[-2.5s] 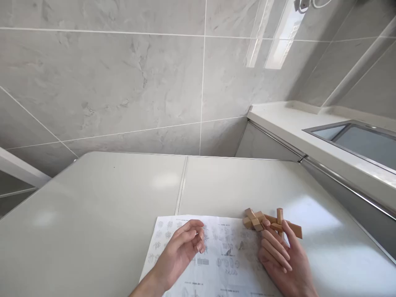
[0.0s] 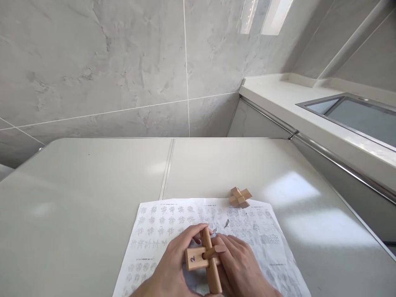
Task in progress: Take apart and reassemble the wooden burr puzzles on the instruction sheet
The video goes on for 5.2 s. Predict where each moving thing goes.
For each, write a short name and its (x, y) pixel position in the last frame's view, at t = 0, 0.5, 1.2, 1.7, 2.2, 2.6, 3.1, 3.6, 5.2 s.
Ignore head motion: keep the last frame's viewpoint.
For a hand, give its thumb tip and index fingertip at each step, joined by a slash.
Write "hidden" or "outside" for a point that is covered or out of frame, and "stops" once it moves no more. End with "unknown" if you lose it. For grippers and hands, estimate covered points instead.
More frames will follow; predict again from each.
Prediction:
flat-slat wooden burr puzzle: (209, 255) (206, 261) (205, 254) (196, 238) (204, 243) (201, 251) (201, 251) (202, 267) (205, 279)
left hand: outside/(208, 225) (213, 292)/(209, 230) (207, 287)/(208, 224) (212, 266)/(195, 215) outside/(193, 210) outside/(211, 232) outside/(206, 224) outside/(214, 232) outside/(222, 255)
right hand: (213, 254)/(211, 261) (217, 265)/(211, 252) (214, 243)/(209, 248) (204, 269)/(208, 269) (212, 254)/(213, 266) (210, 262)/(211, 275) (208, 261)/(209, 276) (206, 277)/outside outside

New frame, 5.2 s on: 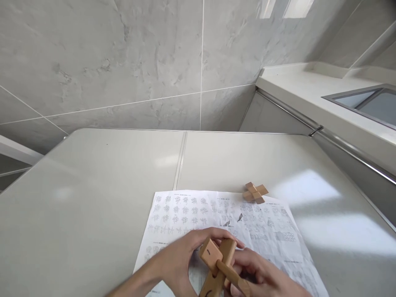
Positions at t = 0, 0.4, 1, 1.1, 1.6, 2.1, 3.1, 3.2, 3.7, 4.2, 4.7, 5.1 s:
flat-slat wooden burr puzzle: (221, 264) (220, 262) (218, 243) (218, 236) (215, 231) (215, 233) (214, 233) (214, 232) (224, 225) (223, 231) (223, 236) (226, 244)
right hand: (227, 291)/(229, 295) (229, 287)/(229, 291) (228, 253)/(226, 263) (228, 245)/(229, 257) (230, 238)/(219, 238) (229, 237)/(218, 234) (229, 238)/(222, 239) (229, 238)/(222, 239) (232, 230)/(223, 233) (246, 220)/(237, 214) (237, 242)/(228, 225) (225, 279)/(219, 222)

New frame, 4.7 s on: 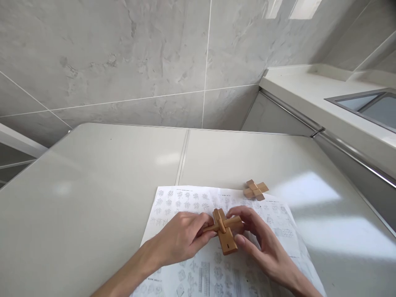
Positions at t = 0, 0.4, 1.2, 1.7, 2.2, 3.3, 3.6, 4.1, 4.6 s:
flat-slat wooden burr puzzle: (223, 229) (227, 237) (226, 230) (230, 240) (233, 240) (232, 235) (228, 219) (218, 218) (224, 225)
left hand: (215, 232)/(208, 236) (218, 238)/(213, 238) (215, 231)/(211, 234) (214, 233)/(222, 238) (216, 235)/(220, 238) (214, 229)/(215, 231) (204, 212)/(210, 214) (204, 203)/(203, 210) (213, 213)/(209, 222)
right hand: (237, 234)/(229, 219) (224, 269)/(220, 216) (242, 235)/(229, 206) (233, 246)/(224, 215) (239, 253)/(224, 225) (230, 259)/(239, 213) (235, 241)/(248, 200) (217, 247)/(214, 223) (225, 240)/(233, 202)

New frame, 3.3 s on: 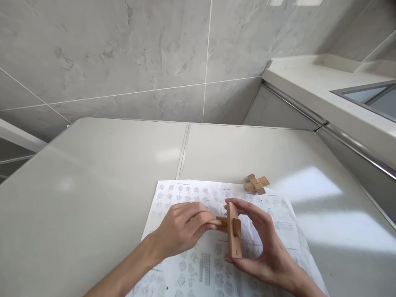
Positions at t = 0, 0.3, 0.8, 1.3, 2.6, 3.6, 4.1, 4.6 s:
flat-slat wooden burr puzzle: (232, 228) (229, 211) (219, 211) (225, 218) (220, 221) (215, 218) (214, 216) (181, 185)
left hand: (214, 222)/(216, 224) (204, 205)/(210, 207) (204, 196)/(203, 203) (213, 206)/(209, 215) (204, 200)/(195, 213) (222, 256)/(226, 202) (218, 233)/(225, 197) (191, 188)/(186, 177)
right hand: (230, 251)/(240, 206) (235, 233)/(249, 193) (217, 240)/(214, 216) (225, 233)/(233, 195) (238, 233)/(228, 196) (221, 234)/(219, 197) (233, 218)/(222, 195) (232, 220)/(222, 203)

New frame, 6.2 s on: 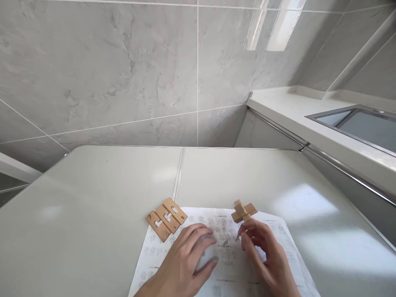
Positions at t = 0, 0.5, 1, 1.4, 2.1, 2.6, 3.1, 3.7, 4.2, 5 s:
square-bar wooden burr puzzle: (244, 212) (215, 254) (219, 271) (223, 280) (224, 265) (219, 255) (218, 255) (211, 248) (213, 250) outside
left hand: (213, 260)/(218, 244) (213, 285)/(223, 250) outside/(223, 254) outside/(226, 261) outside/(224, 247) (231, 292)/(217, 237) (231, 293)/(215, 239) (223, 275)/(207, 229) (227, 283)/(212, 233) outside/(220, 276)

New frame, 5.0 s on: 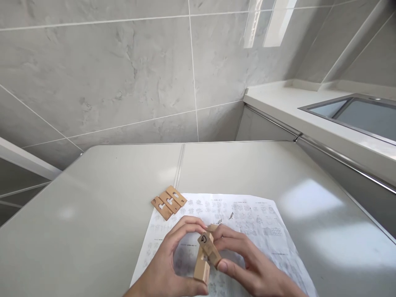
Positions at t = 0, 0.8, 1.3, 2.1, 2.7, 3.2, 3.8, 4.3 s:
square-bar wooden burr puzzle: (207, 253) (206, 227) (207, 230) (162, 248) (150, 231) stops
left hand: outside/(208, 236) (199, 248)/(190, 229) (209, 246)/(207, 215) (171, 256)/(168, 233) (159, 233)/(150, 221) (131, 205)/(138, 202) (146, 179)/(148, 186) (150, 182)/(151, 188)
right hand: (220, 265)/(210, 269) (225, 221)/(225, 228) (222, 237)/(214, 234) (219, 245)/(207, 238) (218, 245)/(206, 240) (218, 241)/(207, 238) (217, 239)/(209, 243) (220, 237)/(209, 240)

